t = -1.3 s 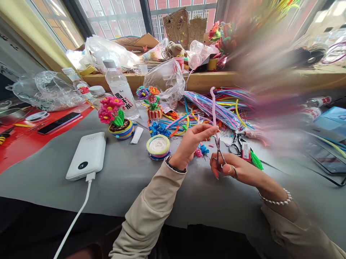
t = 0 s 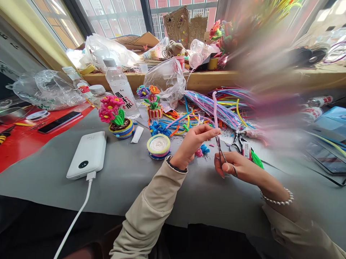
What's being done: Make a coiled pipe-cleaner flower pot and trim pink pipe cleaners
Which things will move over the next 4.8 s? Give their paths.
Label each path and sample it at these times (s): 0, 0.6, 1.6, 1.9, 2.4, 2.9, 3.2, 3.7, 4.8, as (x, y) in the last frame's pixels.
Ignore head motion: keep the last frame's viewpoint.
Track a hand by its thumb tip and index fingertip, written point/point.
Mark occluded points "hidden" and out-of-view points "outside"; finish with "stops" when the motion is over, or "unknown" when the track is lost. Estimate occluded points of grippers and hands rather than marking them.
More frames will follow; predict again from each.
light pink pipe cleaner: (216, 118) (210, 116) (211, 116) (212, 114) (210, 116) (209, 116) (206, 118) (207, 117) (206, 114)
left hand: (221, 130)/(216, 137) (216, 126)/(211, 133) (219, 128)/(212, 136) (218, 127)/(219, 129) (218, 127)/(216, 132) (218, 127)/(212, 134) (215, 123)/(209, 131) (216, 125)/(212, 133) (214, 123)/(215, 128)
right hand: (223, 167)/(223, 177) (217, 161)/(227, 176) (216, 162)/(227, 175) (220, 164)/(226, 178) (226, 171)/(221, 179) (224, 171)/(227, 180) (216, 166)/(229, 178) (227, 172)/(216, 180) (226, 166)/(221, 180)

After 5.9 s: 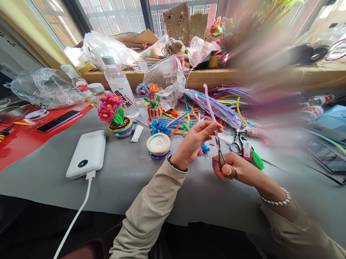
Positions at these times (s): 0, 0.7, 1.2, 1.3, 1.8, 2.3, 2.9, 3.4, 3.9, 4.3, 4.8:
light pink pipe cleaner: (212, 113) (208, 113) (209, 112) (209, 112) (210, 113) (208, 113) (214, 119) (229, 132) (218, 119) (221, 120) (222, 125)
small metal scissors: (220, 153) (221, 152) (220, 152) (221, 153) (220, 156) (224, 150) (241, 144) (232, 151) (230, 138) (236, 135) (236, 139)
left hand: (217, 124)/(220, 130) (214, 122)/(217, 126) (214, 122)/(217, 128) (215, 122)/(217, 128) (216, 123)/(218, 128) (214, 122)/(217, 127) (222, 127)/(221, 131) (232, 142)/(228, 147) (225, 123)/(222, 127) (227, 125)/(220, 124) (225, 120)/(221, 123)
right hand: (226, 170)/(225, 180) (219, 163)/(230, 177) (230, 171)/(220, 181) (230, 172)/(221, 182) (221, 173)/(228, 181) (225, 161)/(220, 175) (221, 148)/(222, 156) (230, 162)/(219, 178) (225, 144)/(221, 157) (229, 144)/(223, 151) (226, 145)/(224, 155)

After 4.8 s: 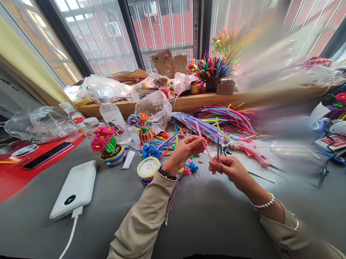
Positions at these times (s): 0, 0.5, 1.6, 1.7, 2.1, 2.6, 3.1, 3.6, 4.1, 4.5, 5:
light pink pipe cleaner: (205, 145) (201, 145) (197, 145) (198, 145) (204, 150) (203, 148) (203, 147) (201, 146) (205, 151) (203, 149) (202, 147)
small metal scissors: (218, 156) (210, 170) (211, 166) (210, 165) (208, 169) (209, 166) (209, 165) (211, 164) (208, 167) (209, 167) (211, 167)
left hand: (205, 141)/(204, 143) (198, 136)/(197, 139) (193, 134)/(192, 134) (193, 134)/(193, 136) (205, 142)/(204, 146) (201, 139)/(201, 141) (202, 140)/(201, 142) (198, 137)/(197, 139) (205, 143)/(205, 147) (202, 140)/(203, 142) (199, 138)/(200, 141)
right hand: (211, 163)/(212, 173) (217, 186)/(209, 189) (214, 175)/(220, 190) (219, 177)/(215, 190) (221, 184)/(212, 193) (216, 175)/(215, 189) (217, 174)/(214, 190) (212, 174)/(221, 188) (219, 180)/(212, 191) (214, 177)/(216, 189) (211, 175)/(221, 189)

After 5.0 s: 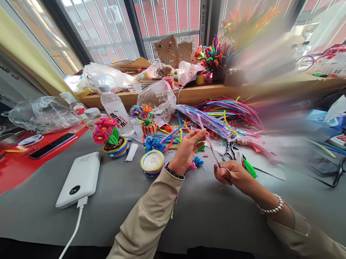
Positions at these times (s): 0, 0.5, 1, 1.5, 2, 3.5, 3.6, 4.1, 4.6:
light pink pipe cleaner: (209, 140) (214, 148) (212, 144) (212, 147) (207, 143) (209, 148) (213, 152) (214, 153) (211, 150)
left hand: (205, 131)/(206, 134) (213, 137)/(213, 141) (211, 135)/(211, 138) (209, 134)/(210, 136) (205, 131)/(204, 133) (206, 132)/(206, 135) (211, 136)/(211, 140) (213, 137)/(212, 142) (208, 134)/(209, 136)
right hand: (217, 170)/(226, 184) (231, 176)/(216, 186) (225, 170)/(223, 185) (225, 173)/(220, 187) (218, 169)/(226, 183) (230, 173)/(214, 186) (228, 176)/(215, 188) (225, 174)/(222, 185) (224, 171)/(220, 182)

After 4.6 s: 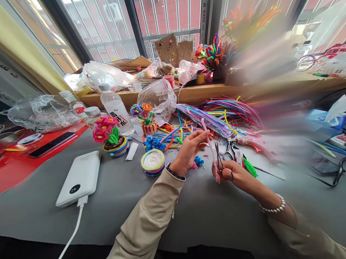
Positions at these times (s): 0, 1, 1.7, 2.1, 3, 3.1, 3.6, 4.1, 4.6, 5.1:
light pink pipe cleaner: (212, 150) (213, 151) (211, 154) (211, 162) (212, 157) (214, 159) (213, 164) stops
small metal scissors: (218, 158) (216, 162) (214, 164) (214, 165) (216, 160) (215, 162) (215, 163) (215, 162) (217, 161) (217, 158)
left hand: (209, 133)/(210, 136) (211, 133)/(209, 140) (204, 130)/(205, 131) (216, 137)/(217, 141) (206, 132)/(207, 135) (209, 133)/(210, 137) (216, 137)/(216, 143) (211, 134)/(210, 136) (212, 135)/(211, 136) (210, 135)/(208, 132)
right hand: (224, 170)/(220, 182) (218, 172)/(224, 184) (219, 177)/(220, 187) (225, 180)/(216, 188) (223, 173)/(220, 185) (227, 176)/(216, 186) (222, 177)/(220, 188) (223, 177)/(221, 187) (226, 175)/(221, 188) (226, 173)/(217, 186)

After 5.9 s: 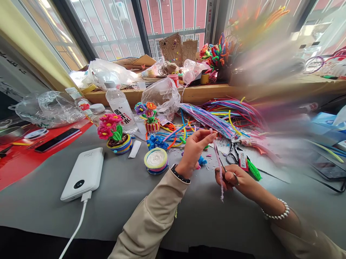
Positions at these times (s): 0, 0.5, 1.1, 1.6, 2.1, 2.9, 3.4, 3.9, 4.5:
light pink pipe cleaner: (220, 165) (227, 147) (226, 148) (225, 147) (227, 150) (225, 147) (227, 149) stops
small metal scissors: (221, 162) (229, 155) (227, 154) (228, 155) (229, 151) (229, 153) (231, 152) (233, 147) (232, 149)
left hand: (216, 136)/(215, 134) (231, 150)/(224, 153) (227, 151)/(223, 153) (227, 150)/(223, 152) (227, 152)/(223, 153) (225, 149)/(221, 151) (229, 154)/(223, 155) (228, 152)/(223, 153) (229, 156)/(224, 157)
right hand: (227, 173)/(225, 189) (224, 162)/(228, 176) (234, 163)/(224, 177) (227, 161)/(231, 178) (238, 163)/(220, 175) (231, 160)/(224, 175) (234, 160)/(227, 175) (239, 156)/(226, 171) (233, 159)/(231, 174)

